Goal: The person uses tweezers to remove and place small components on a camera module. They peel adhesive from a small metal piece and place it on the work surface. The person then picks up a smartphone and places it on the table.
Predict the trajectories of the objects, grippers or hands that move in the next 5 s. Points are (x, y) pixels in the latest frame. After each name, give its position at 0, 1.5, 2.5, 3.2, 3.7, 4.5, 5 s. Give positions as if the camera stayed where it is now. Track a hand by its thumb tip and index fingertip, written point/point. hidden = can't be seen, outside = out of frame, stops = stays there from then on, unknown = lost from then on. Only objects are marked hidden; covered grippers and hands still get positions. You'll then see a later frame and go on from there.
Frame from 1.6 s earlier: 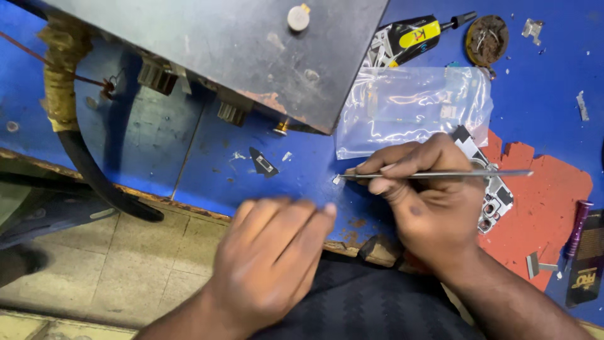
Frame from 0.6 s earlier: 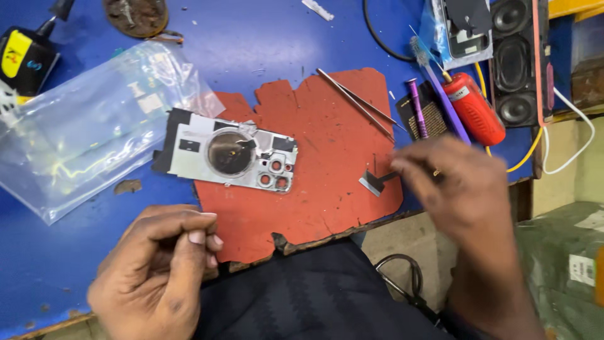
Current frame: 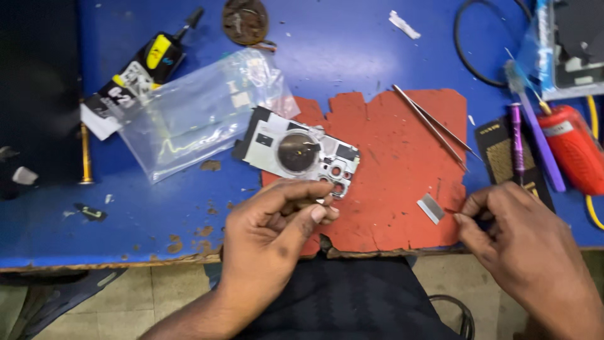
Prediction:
tiny phone component: (321, 200) (326, 216) (331, 219) (334, 227) (335, 223) (329, 228) (333, 234)
small broken razor blade piece: (451, 212) (325, 209) (325, 213) (327, 222) (329, 218) (325, 223) (324, 229)
left hand: (319, 209)/(326, 188) (313, 219)/(288, 192) (316, 224)/(296, 199) (323, 227)/(304, 202) (324, 229)/(304, 189) (324, 230)/(322, 208) (324, 231)/(325, 210)
right hand: (457, 222)/(473, 207) (345, 216)/(338, 205) (350, 221)/(338, 208) (352, 230)/(341, 216) (352, 228)/(341, 211) (346, 229)/(335, 216) (352, 231)/(342, 224)

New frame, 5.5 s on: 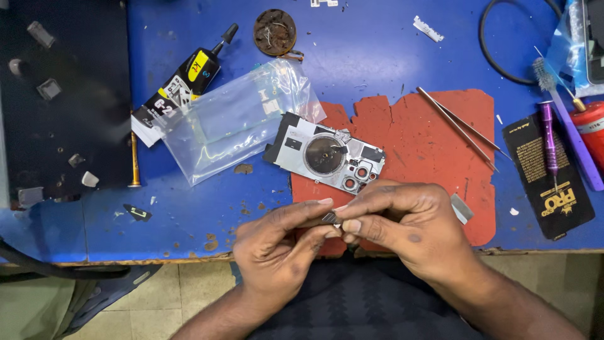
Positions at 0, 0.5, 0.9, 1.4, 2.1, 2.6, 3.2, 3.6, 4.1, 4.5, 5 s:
tiny phone component: (337, 226) (325, 218) (281, 229) (195, 247) hidden hidden hidden hidden hidden hidden (212, 219)
small broken razor blade piece: (330, 218) (322, 211) (283, 221) (224, 231) hidden hidden hidden hidden (245, 193) (264, 187) (240, 203)
left hand: (326, 224)/(320, 203) (319, 221)/(309, 190) (280, 229)/(258, 195) (211, 241)/(157, 219) (183, 239)/(177, 219) (186, 231)/(187, 220) (192, 229)/(190, 224) (188, 229)/(187, 218) (179, 226)/(170, 216) (166, 222)/(157, 211) (210, 224)/(203, 216)
right hand: (354, 222)/(342, 210) (345, 220)/(337, 202) (308, 227)/(296, 215) (240, 232)/(230, 219) (222, 219)/(209, 210) (231, 217)/(212, 207) (234, 218)/(216, 208) (231, 215)/(216, 208) (258, 196)/(246, 180) (270, 192)/(265, 174) (249, 211)/(245, 191)

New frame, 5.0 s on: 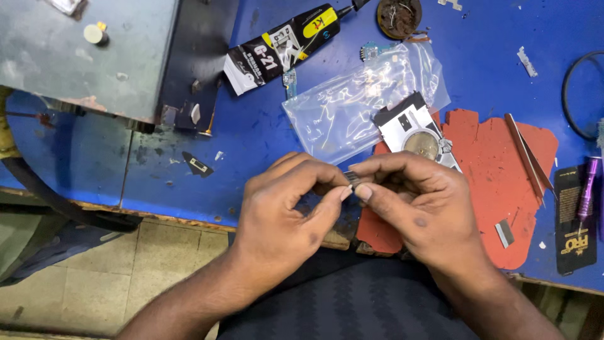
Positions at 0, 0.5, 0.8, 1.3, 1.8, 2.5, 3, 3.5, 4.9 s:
small broken razor blade piece: (353, 178) (354, 173) (356, 170) (358, 185) (364, 179) (362, 183) (374, 174) (366, 188) (358, 182)
left hand: (344, 192)/(338, 182) (342, 188)/(340, 185) (344, 186)/(342, 183) (351, 195)/(349, 190) (355, 194)/(352, 187) (347, 192)/(344, 188) (343, 188)/(338, 178) (353, 192)/(349, 166) (349, 188)/(326, 163)
right hand: (365, 189)/(360, 168) (363, 187)/(360, 168) (365, 185)/(365, 168) (370, 195)/(370, 179) (375, 192)/(375, 179) (373, 194)/(372, 180) (381, 185)/(382, 163) (375, 189)/(371, 179) (371, 192)/(365, 177)

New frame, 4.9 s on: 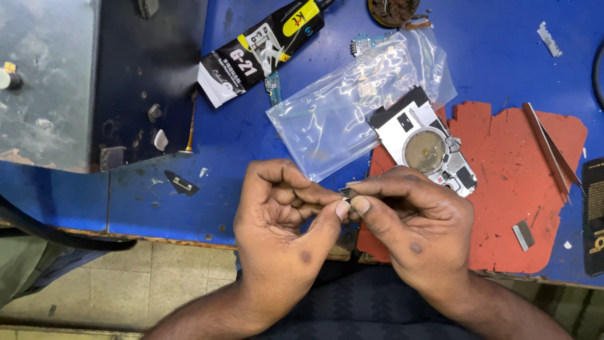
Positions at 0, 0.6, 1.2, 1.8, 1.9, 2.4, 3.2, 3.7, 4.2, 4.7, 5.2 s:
tiny phone component: (345, 199) (345, 199) (345, 198) (345, 199) (344, 199) (344, 200) (346, 204) (346, 197) (347, 199) (348, 204) (349, 213)
small broken razor blade piece: (348, 193) (347, 193) (347, 191) (347, 192) (346, 192) (346, 195) (353, 197) (353, 191) (352, 190) (348, 196) (344, 207)
left hand: (336, 202)/(307, 177) (337, 202)/(306, 175) (338, 201)/(306, 175) (336, 202)/(305, 175) (337, 202)/(304, 174) (337, 205)/(307, 179) (335, 207)/(299, 173) (335, 201)/(297, 167) (338, 203)/(298, 170) (341, 207)/(309, 182) (344, 215)/(312, 181)

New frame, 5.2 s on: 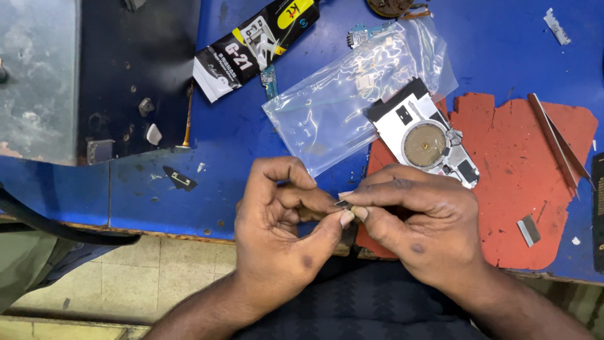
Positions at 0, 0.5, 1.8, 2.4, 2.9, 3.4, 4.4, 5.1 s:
tiny phone component: (347, 210) (348, 203) (346, 206) (348, 198) (342, 190) (361, 197) (399, 209) (394, 212)
small broken razor blade piece: (343, 204) (350, 194) (343, 200) (365, 184) (402, 195) (466, 188) (413, 206) (400, 211)
left hand: (343, 212)/(309, 178) (341, 208)/(302, 170) (341, 209)/(310, 184) (340, 203)/(319, 164) (335, 196)/(343, 184) (376, 212)/(384, 199) (388, 247)/(396, 221) (387, 243)/(392, 219)
right hand: (362, 209)/(352, 195) (365, 202)/(360, 187) (363, 205)/(354, 188) (377, 193)/(368, 172) (418, 196)/(410, 188) (477, 192)/(479, 188) (432, 212)/(424, 197) (421, 215)/(414, 203)

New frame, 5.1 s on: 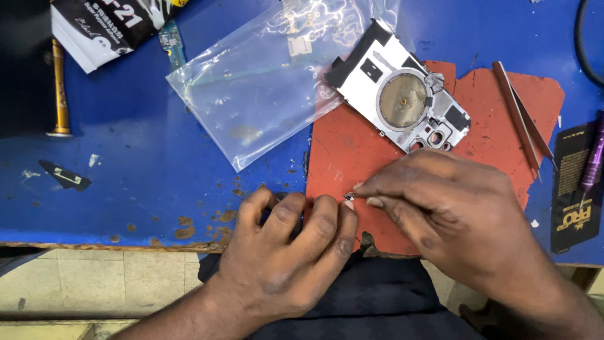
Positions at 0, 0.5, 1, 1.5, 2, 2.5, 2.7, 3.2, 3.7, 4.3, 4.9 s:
left hand: (343, 235)/(347, 206) (340, 228)/(348, 202) (338, 232)/(344, 203) (340, 227)/(348, 199) (343, 225)/(348, 200) (341, 226)/(349, 200) (340, 226)/(349, 198) (343, 214)/(351, 184) (342, 206)/(350, 190) (346, 211)/(350, 189) (352, 211)/(349, 185)
right hand: (378, 198)/(369, 185) (377, 203)/(364, 187) (381, 200)/(371, 187) (383, 197)/(372, 183) (381, 198)/(368, 185) (387, 205)/(373, 190) (386, 207)/(373, 191) (381, 202)/(370, 186) (373, 200)/(379, 192) (370, 203)/(373, 191) (370, 204)/(377, 196)

